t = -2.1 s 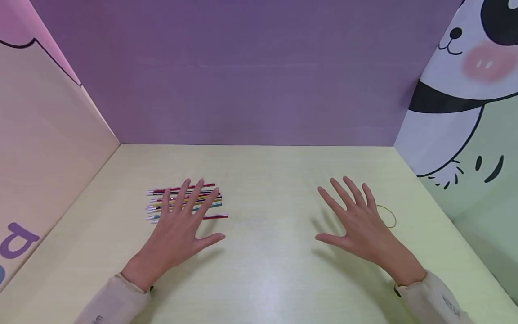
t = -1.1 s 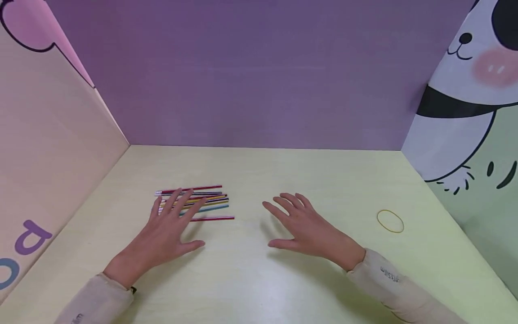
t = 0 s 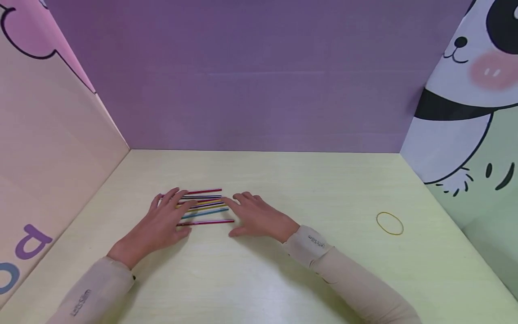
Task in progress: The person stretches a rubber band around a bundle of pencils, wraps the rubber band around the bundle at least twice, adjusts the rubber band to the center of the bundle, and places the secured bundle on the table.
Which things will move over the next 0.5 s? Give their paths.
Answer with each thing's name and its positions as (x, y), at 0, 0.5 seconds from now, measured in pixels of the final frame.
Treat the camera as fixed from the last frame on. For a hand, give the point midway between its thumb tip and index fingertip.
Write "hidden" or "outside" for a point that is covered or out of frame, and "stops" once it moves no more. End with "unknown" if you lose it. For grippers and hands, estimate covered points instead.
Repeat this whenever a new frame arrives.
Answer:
right hand: (220, 214) (211, 208)

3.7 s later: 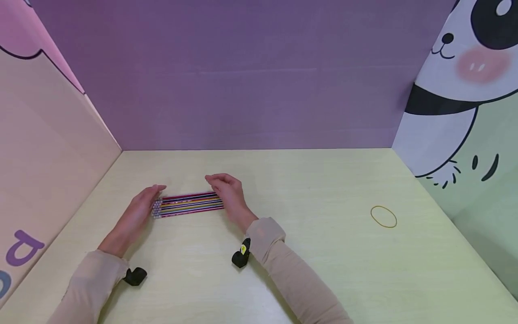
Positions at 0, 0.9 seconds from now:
right hand: (203, 179) (218, 174)

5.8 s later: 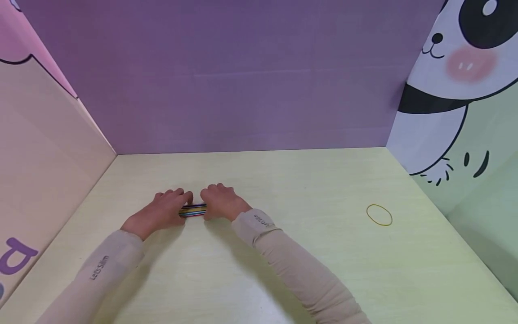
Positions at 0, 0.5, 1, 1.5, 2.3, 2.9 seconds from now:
bundle of colored pencils: (190, 211) (192, 210) (199, 211) (217, 209) (256, 204) (262, 210)
left hand: (182, 211) (183, 211) (187, 212) (200, 211) (253, 213) (268, 211)
right hand: (202, 209) (202, 210) (210, 210) (229, 208) (253, 180) (254, 176)

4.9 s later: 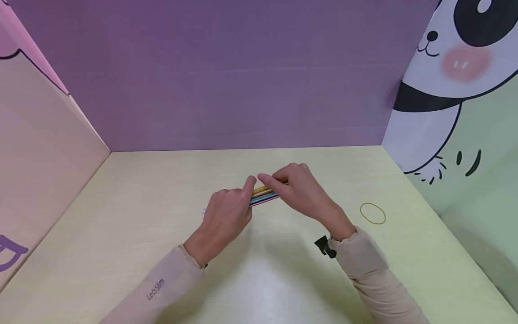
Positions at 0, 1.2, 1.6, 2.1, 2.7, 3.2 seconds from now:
bundle of colored pencils: (251, 198) (249, 205) (250, 204) (256, 205) (260, 212) (258, 210)
left hand: (243, 192) (241, 202) (241, 203) (248, 212) (263, 211) (258, 206)
right hand: (262, 189) (263, 201) (263, 199) (276, 178) (263, 188) (275, 200)

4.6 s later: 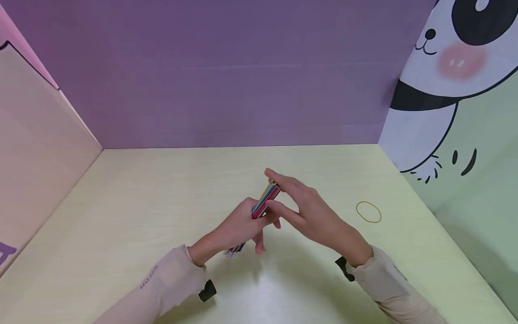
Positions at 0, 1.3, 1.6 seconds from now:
bundle of colored pencils: (255, 217) (251, 202) (246, 199)
left hand: (272, 219) (245, 200) (246, 195)
right hand: (260, 189) (265, 188) (294, 180)

